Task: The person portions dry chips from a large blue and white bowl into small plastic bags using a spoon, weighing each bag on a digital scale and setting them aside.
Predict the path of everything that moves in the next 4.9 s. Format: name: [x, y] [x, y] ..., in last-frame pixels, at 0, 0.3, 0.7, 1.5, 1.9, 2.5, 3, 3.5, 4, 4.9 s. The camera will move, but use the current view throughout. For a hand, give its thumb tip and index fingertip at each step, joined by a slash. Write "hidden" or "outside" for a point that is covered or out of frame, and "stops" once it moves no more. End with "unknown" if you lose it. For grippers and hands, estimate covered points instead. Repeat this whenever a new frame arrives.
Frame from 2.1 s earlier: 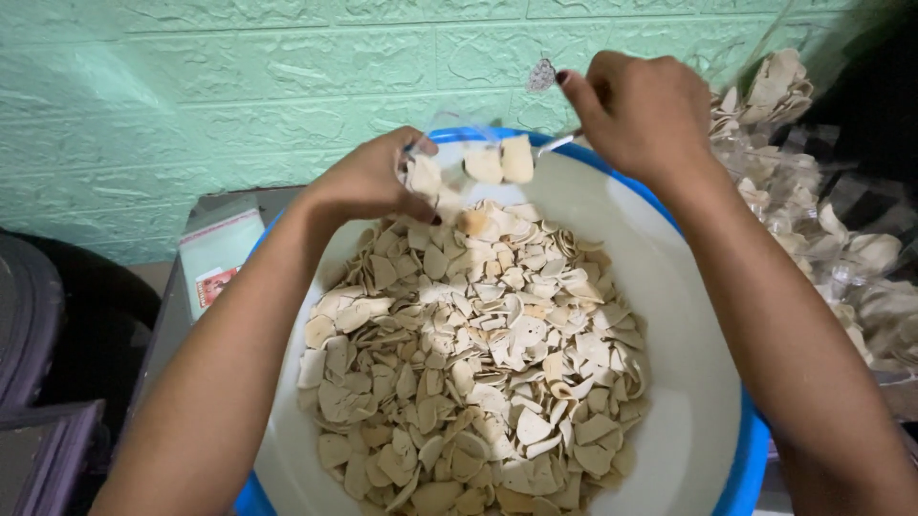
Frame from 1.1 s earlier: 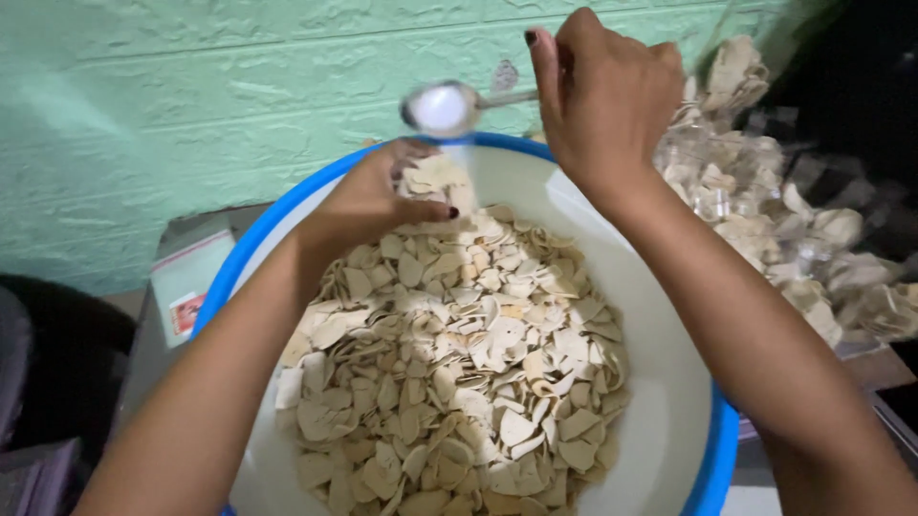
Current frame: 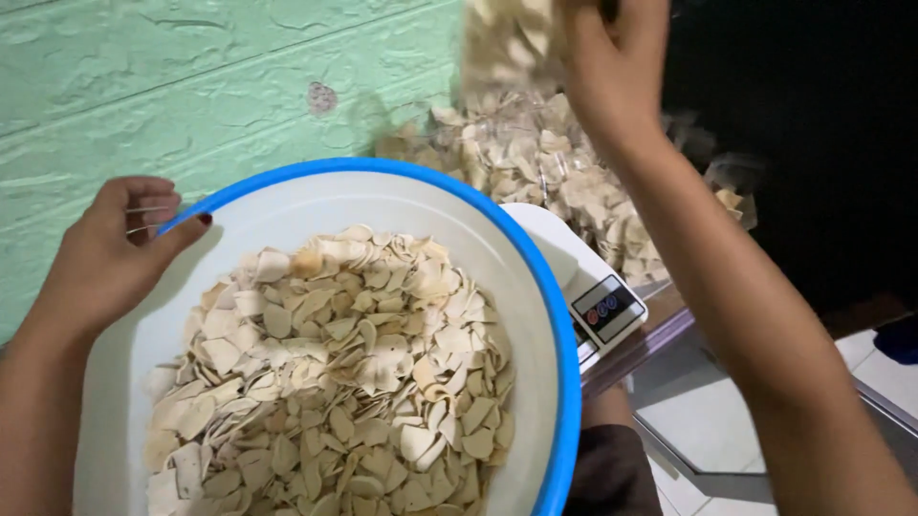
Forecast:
metal spoon: [493, 97] [596, 102] [528, 182] [563, 147] [563, 148] [542, 173] [539, 49] [479, 21] outside [218, 279]
small clear plastic bag of chips: [509, 43] [559, 205] [544, 235] [554, 244] [554, 244] [534, 236] [496, 111] [443, 106] [425, 95] [425, 95]
left hand: [203, 219]/[169, 194] [222, 249]/[190, 208] [235, 254]/[200, 208] [236, 257]/[198, 207] [235, 257]/[197, 206] [226, 262]/[189, 208] [227, 267]/[192, 215] [233, 277]/[192, 224] [229, 274]/[191, 221] outside
right hand: outside/[582, 5] [589, 163]/[578, 170] [553, 210]/[556, 231] [579, 179]/[586, 210] [577, 181]/[581, 208] [546, 222]/[552, 240] [537, 91]/[532, 111] [464, 85]/[466, 95] [486, 41]/[486, 59] [210, 249]/[236, 216]

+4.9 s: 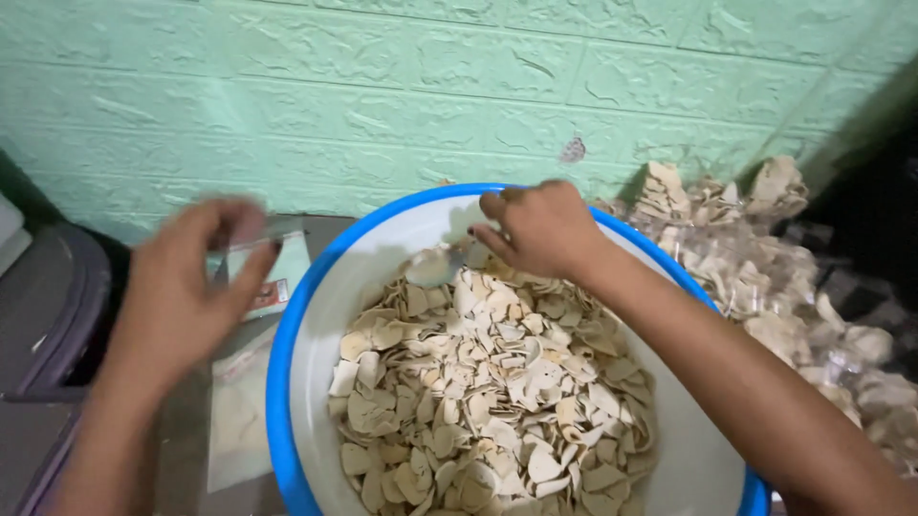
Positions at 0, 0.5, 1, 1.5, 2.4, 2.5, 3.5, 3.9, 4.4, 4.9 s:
metal spoon: [465, 254] [444, 271] [440, 241] [538, 84] [535, 148] [534, 152] [512, 169] [512, 169] [510, 160] [499, 190]
small clear plastic bag: [241, 409] [219, 361] [202, 341] [510, 147] [527, 214] [530, 218] [526, 229] [527, 230] [535, 234] [529, 244]
left hand: [264, 249]/[257, 221] [282, 400]/[244, 343] [182, 381]/[184, 346] [462, 169]/[463, 158] [500, 210]/[484, 167] [499, 220]/[486, 173] [505, 235]/[512, 197] [510, 242]/[502, 207] [519, 253]/[513, 215] [540, 266]/[532, 231]
right hand: [477, 230]/[502, 215] [461, 244]/[481, 233] [466, 219]/[487, 219] [558, 107]/[530, 149] [552, 210]/[553, 205] [553, 211]/[552, 208] [540, 212]/[539, 215] [540, 209]/[539, 211] [530, 212]/[553, 195] [517, 244]/[521, 229]

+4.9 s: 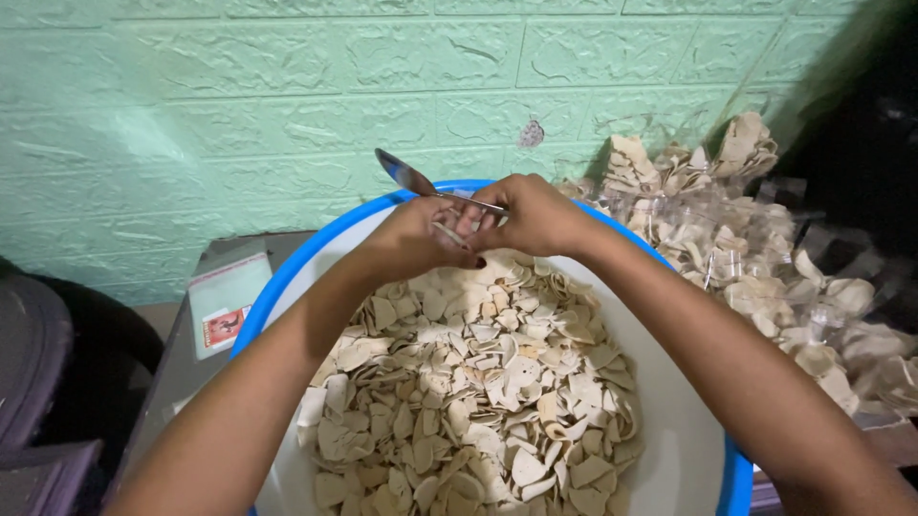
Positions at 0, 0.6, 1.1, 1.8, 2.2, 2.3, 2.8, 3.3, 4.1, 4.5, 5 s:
metal spoon: [438, 193] [459, 184] [481, 153] [443, 193] [463, 149] [495, 171] [558, 244] [519, 255] [502, 270] [497, 276] [487, 272]
small clear plastic bag: [465, 251] [466, 245] [467, 229] [450, 256] [450, 229] [445, 228] [432, 228] [425, 237] [433, 238] stops
left hand: [488, 269]/[478, 231] [458, 274]/[463, 225] [446, 264]/[445, 216] [479, 261]/[469, 221] [459, 255]/[447, 209] [448, 253]/[430, 205] [433, 235]/[412, 202] [431, 215]/[426, 215] [436, 223]/[441, 216] [437, 215]/[438, 209] [443, 229]/[436, 207]
right hand: [462, 248]/[467, 231] [488, 251]/[480, 212] [490, 224]/[488, 183] [477, 262]/[455, 211] [499, 171]/[493, 175] [526, 169]/[536, 177] [583, 206]/[588, 216] [532, 241]/[545, 243] [521, 258]/[514, 263] [525, 261]/[517, 266] [515, 253]/[511, 258]

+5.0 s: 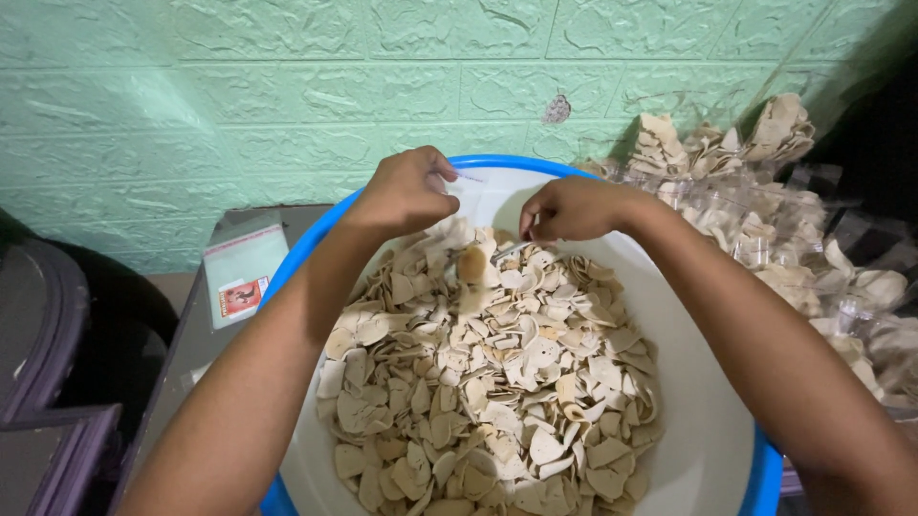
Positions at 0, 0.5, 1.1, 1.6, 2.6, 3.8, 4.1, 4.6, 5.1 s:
metal spoon: [503, 254] [517, 221] [510, 217] [506, 223] [523, 221] [489, 245] [487, 242] [496, 251] [490, 215]
small clear plastic bag: [450, 218] [460, 222] [475, 243] [469, 242] [437, 205] [435, 189] [432, 181] [444, 194] [458, 210]
left hand: [459, 207]/[452, 185] [460, 211]/[461, 182] [451, 212]/[473, 200] [444, 201]/[471, 188] [400, 181]/[425, 168] [404, 170]/[427, 154] [393, 169]/[429, 146] [418, 168]/[444, 157] [438, 190]/[465, 184]
right hand: [533, 235]/[528, 240] [534, 197]/[551, 212] [524, 189]/[549, 209] [535, 195]/[553, 222] [553, 207]/[562, 207] [495, 243]/[504, 246] [505, 231]/[514, 243] [513, 222]/[530, 231] [516, 184]/[538, 198]

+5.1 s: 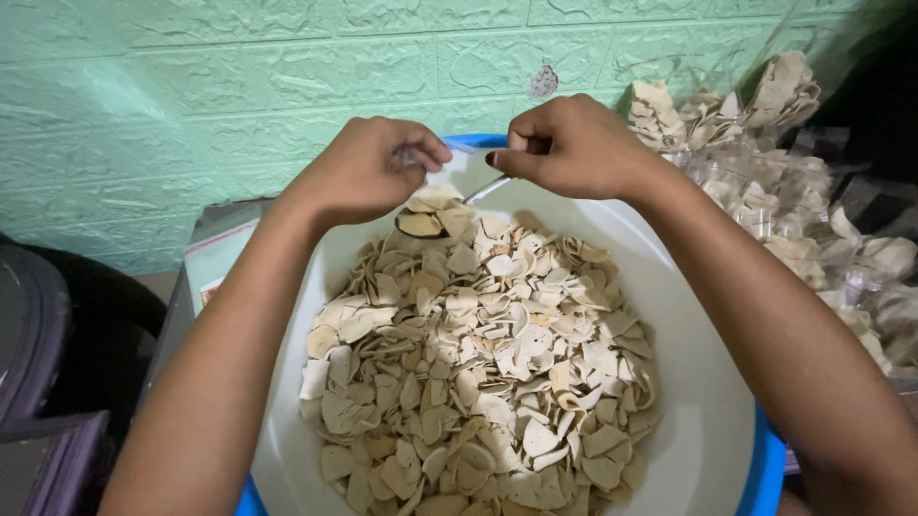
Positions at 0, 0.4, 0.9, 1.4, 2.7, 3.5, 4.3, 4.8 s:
metal spoon: [473, 196] [473, 198] [512, 232] [502, 244] [490, 261] [468, 249] [471, 253] [473, 224]
small clear plastic bag: [439, 192] [442, 208] [425, 192] [421, 177] [421, 180] [421, 181] [423, 182] [433, 184]
left hand: [416, 172]/[445, 165] [406, 180]/[448, 180] [389, 167]/[423, 154] [390, 158]/[414, 138] [395, 157]/[414, 144] [396, 157]/[415, 144] [396, 159]/[417, 148] [404, 158]/[429, 148]
right hand: [499, 162]/[523, 176] [507, 162]/[535, 191] [532, 207]/[559, 200] [519, 224]/[541, 215] [495, 251]/[514, 243] [481, 245]/[503, 246] [476, 253]/[495, 252] [475, 191]/[502, 208]

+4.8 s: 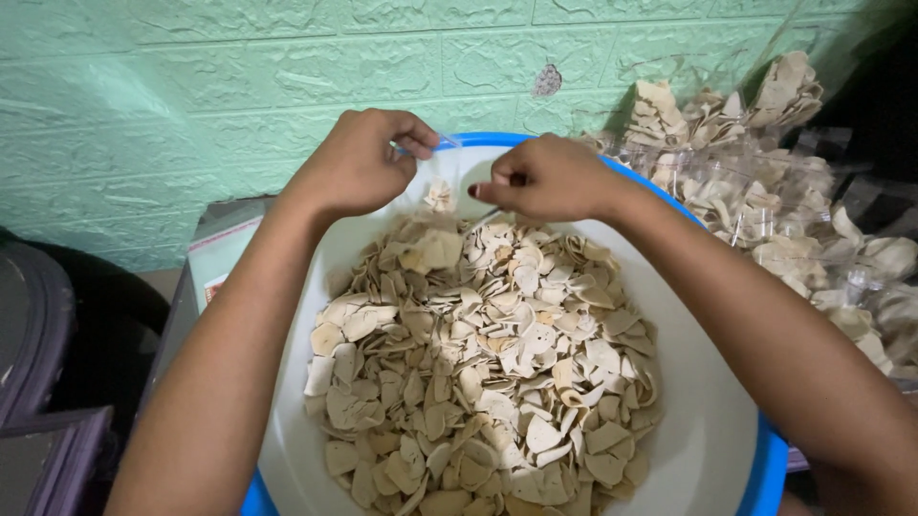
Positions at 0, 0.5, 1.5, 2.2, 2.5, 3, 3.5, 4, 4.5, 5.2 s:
metal spoon: [476, 224] [474, 194] [486, 229] [475, 245] [477, 242] [469, 232] [467, 243] [481, 220] [485, 200] [499, 232]
small clear plastic bag: [436, 183] [439, 208] [413, 164] [413, 169] [411, 168] [413, 170] [413, 171] [409, 166] [443, 200] [435, 205]
left hand: [407, 157]/[432, 147] [411, 166]/[446, 166] [372, 136]/[406, 107] [379, 144]/[409, 115] [381, 143]/[408, 114] [378, 145]/[408, 117] [382, 143]/[412, 116] [379, 136]/[407, 112] [414, 165]/[449, 158] [400, 161]/[433, 151]
right hand: [478, 191]/[505, 208] [507, 162]/[536, 193] [512, 216]/[543, 217] [475, 249]/[505, 255] [470, 243]/[511, 246] [479, 232]/[481, 244] [469, 244]/[473, 255] [487, 206]/[523, 222] [514, 166]/[533, 185] [525, 193]/[549, 200]

